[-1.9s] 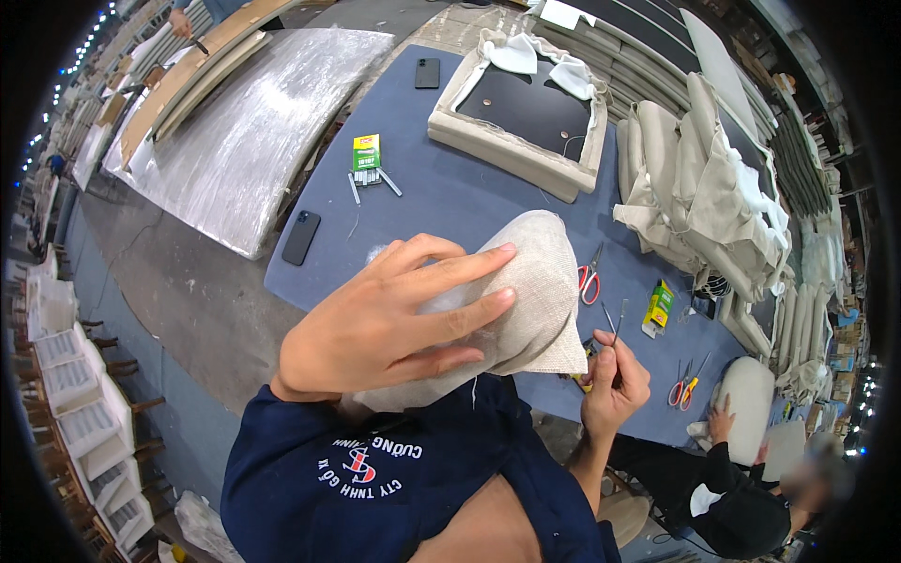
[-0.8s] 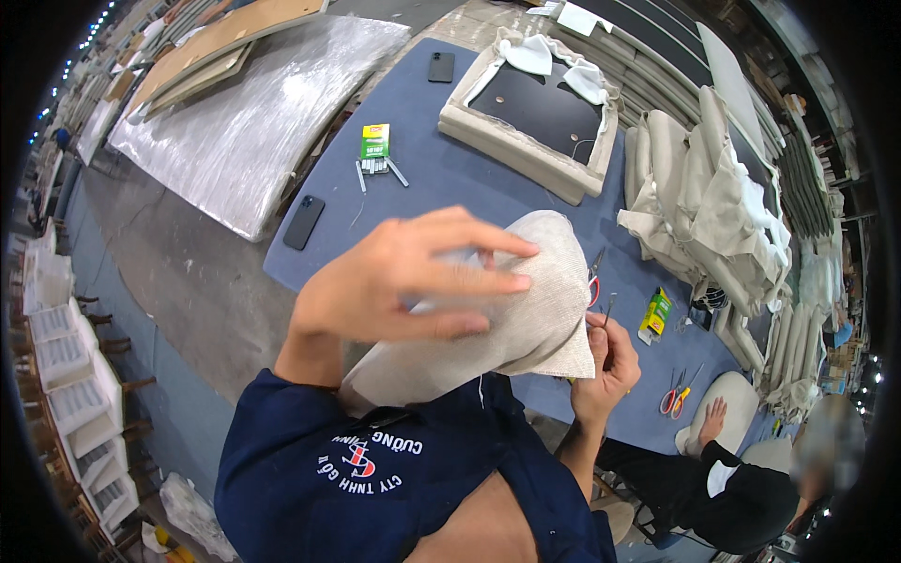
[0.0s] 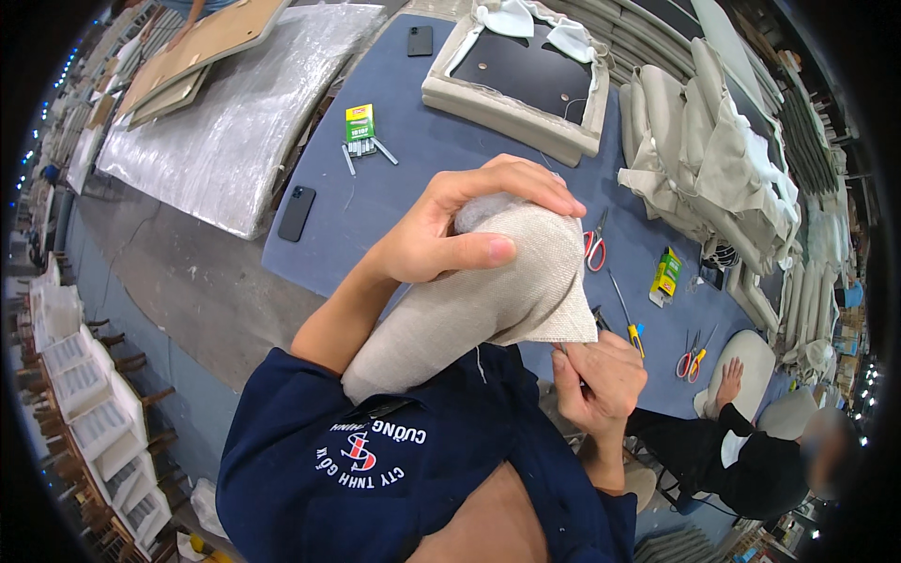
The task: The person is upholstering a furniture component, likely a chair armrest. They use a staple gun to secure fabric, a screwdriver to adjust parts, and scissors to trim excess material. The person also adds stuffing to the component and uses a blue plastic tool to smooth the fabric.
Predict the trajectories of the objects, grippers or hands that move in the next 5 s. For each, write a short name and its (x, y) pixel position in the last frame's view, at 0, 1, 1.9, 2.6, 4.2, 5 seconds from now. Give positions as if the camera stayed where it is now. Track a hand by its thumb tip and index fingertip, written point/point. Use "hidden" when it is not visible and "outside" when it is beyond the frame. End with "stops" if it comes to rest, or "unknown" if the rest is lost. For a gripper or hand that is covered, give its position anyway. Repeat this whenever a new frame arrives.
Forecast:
beige fabric-covered seat cushion: (479, 298) (492, 323) (491, 320) (492, 319) (492, 321) (485, 346)
thin metal stuffing rod: (560, 348) hidden hidden hidden (660, 338) (575, 266)
left hand: (510, 261)/(564, 215) (545, 314)/(602, 263) (549, 309)/(599, 264) (556, 298)/(604, 274) (541, 356)/(587, 306) (468, 393)/(499, 321)
right hand: (559, 350)/(560, 346) (575, 380)/(569, 372) (567, 363)/(562, 359) (565, 372)/(562, 370) (641, 347)/(626, 347) (548, 357)/(575, 272)

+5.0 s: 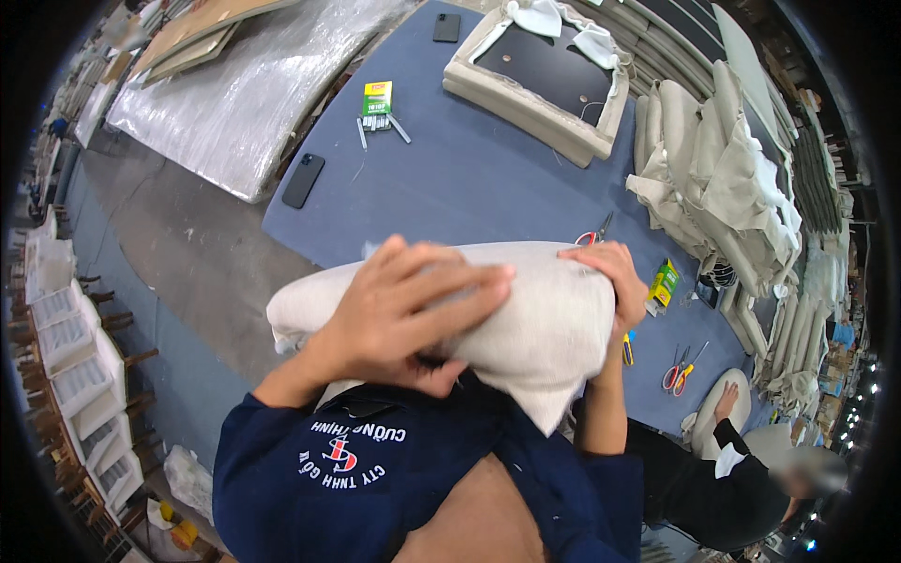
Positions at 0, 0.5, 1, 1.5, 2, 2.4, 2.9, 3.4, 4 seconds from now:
beige fabric-covered seat cushion: (486, 321) (507, 262) (533, 193) stops
thin metal stuffing rod: (584, 251) (618, 197) (659, 123) (603, 17) (565, 53) (611, 28) (617, 22) (624, 16) hidden
white fiber stuffing wad: hidden hidden (473, 126) (549, 61) (512, 47) (556, 55) (558, 46) (489, 14) (450, 43)
small white stuffing tuft: hidden hidden hidden hidden hidden hidden (636, 35) (583, 41) (652, 30)
left hand: (465, 366)/(509, 289) (488, 319)/(528, 230) (427, 87)/(494, 43) (543, 43)/(549, 38) (530, 27)/(537, 26) (570, 65)/(569, 68) (546, 50)/(548, 76) (504, 19)/outside (475, 39)/(468, 34)
right hand: (549, 338)/(582, 258) (532, 303)/(593, 228) (609, 192)/(608, 128) (557, 33)/(563, 42) (554, 55)/(553, 52) (569, 43)/(562, 45) (670, 35)/(654, 39) (591, 27)/(577, 24) (645, 16)/(642, 17)

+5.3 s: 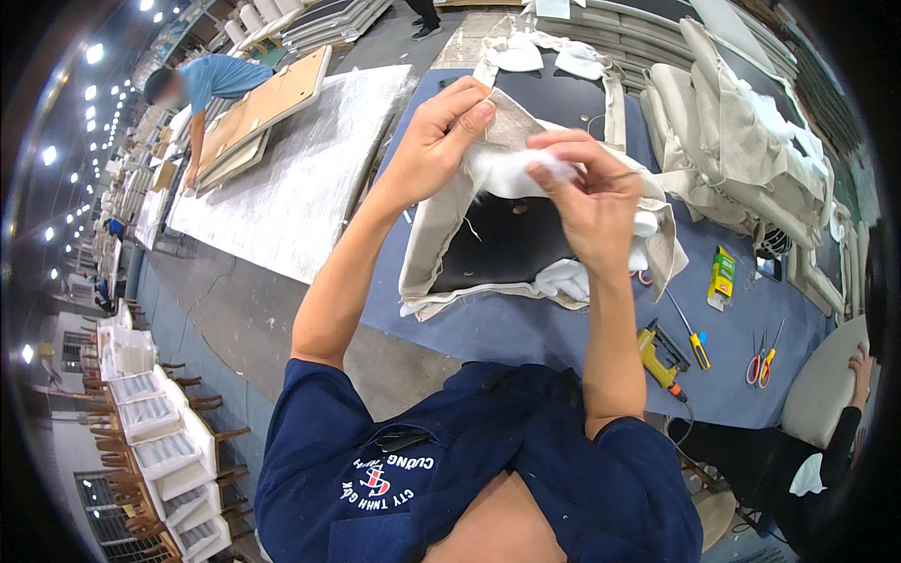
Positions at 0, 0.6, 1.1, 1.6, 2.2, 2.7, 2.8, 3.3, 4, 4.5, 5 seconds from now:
beige fabric-covered seat cushion: (524, 225) (527, 223) (533, 230) (536, 235) (539, 233) (553, 222) (554, 218) (568, 214) (571, 216) (566, 242) (573, 274)
thin metal stuffing rod: hidden hidden (549, 193) (552, 199) (541, 203) (534, 223) (549, 208) (537, 190) (530, 216) hidden hidden
left hand: (494, 118)/(492, 120) (500, 150)/(501, 128) (517, 155)/(513, 133) (535, 160)/(534, 151) (523, 175)/(525, 169) (513, 216)/(523, 191) (518, 197)/(531, 171) (532, 174)/(524, 170) (528, 207)/(517, 207) (526, 260)/(516, 152) (534, 345)/(584, 225)
right hand: (523, 163)/(540, 145) (573, 216)/(576, 196) (560, 234)/(561, 227) (560, 234)/(563, 226) (545, 229)/(544, 222) (539, 237)/(543, 223) (549, 222)/(552, 210) (540, 209)/(542, 199) (530, 225)/(535, 204) (582, 279)/(567, 276) (585, 354)/(581, 344)

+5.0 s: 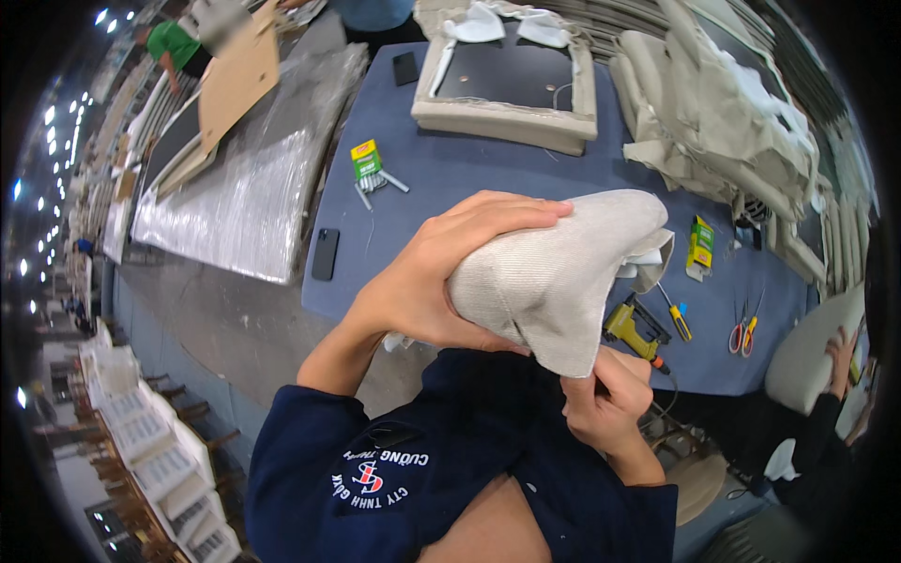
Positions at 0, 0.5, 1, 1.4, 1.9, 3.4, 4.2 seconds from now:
beige fabric-covered seat cushion: (549, 274) (533, 281) (517, 293) (511, 305) (496, 307) (500, 307) (490, 311)
left hand: (509, 351)/(560, 220) (505, 352)/(540, 234) (513, 363)/(542, 242) (508, 369)/(541, 253) (499, 377)/(539, 265) (518, 375)/(543, 266) (513, 379)/(545, 278)
right hand: (565, 355)/(560, 345) (573, 362)/(562, 350) (586, 380)/(579, 366) (596, 384)/(586, 379) (586, 374)/(581, 370) (585, 398)/(580, 392) (591, 388)/(590, 385)

